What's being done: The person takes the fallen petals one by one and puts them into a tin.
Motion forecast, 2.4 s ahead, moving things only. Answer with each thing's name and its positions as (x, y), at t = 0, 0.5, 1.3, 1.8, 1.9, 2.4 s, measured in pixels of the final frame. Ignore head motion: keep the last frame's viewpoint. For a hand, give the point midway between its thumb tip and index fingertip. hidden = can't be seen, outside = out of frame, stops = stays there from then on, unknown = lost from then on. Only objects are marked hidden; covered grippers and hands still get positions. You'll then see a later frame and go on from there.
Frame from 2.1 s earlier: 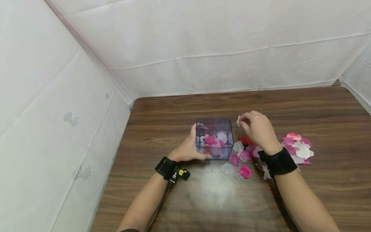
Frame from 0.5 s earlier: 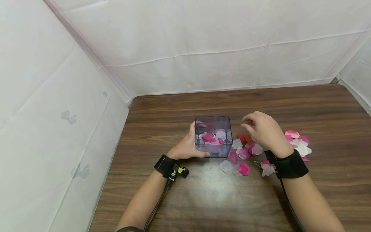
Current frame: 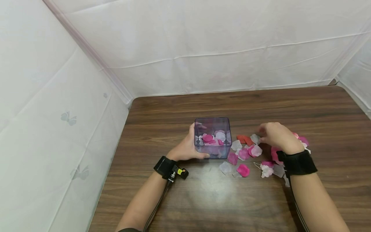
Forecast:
translucent white petal: (255, 139) (255, 139) (249, 125) (225, 127) (221, 128) (217, 133)
right hand: (255, 137) (252, 139) (247, 125) (223, 128) (219, 130) (214, 129)

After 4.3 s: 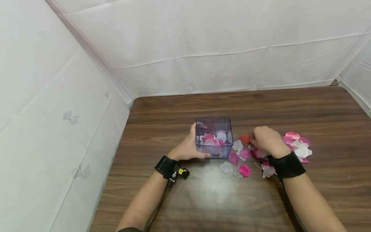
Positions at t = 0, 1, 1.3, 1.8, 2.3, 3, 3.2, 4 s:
red petal: (250, 139) (253, 133) (244, 122) (220, 131) (208, 142) stops
right hand: (248, 142) (251, 132) (243, 124) (221, 129) (234, 120) (238, 138) (238, 139) (240, 135)

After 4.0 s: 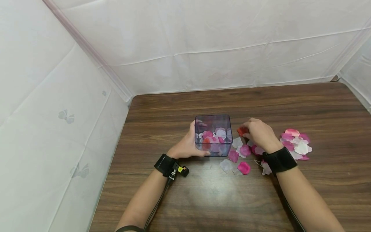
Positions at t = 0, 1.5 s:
red petal: (241, 131) (223, 122)
right hand: (240, 132) (221, 126)

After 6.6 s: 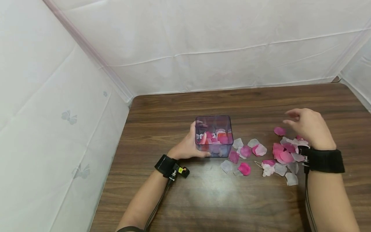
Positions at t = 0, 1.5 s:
magenta petal: (279, 131) (273, 117)
right hand: (280, 119) (268, 120)

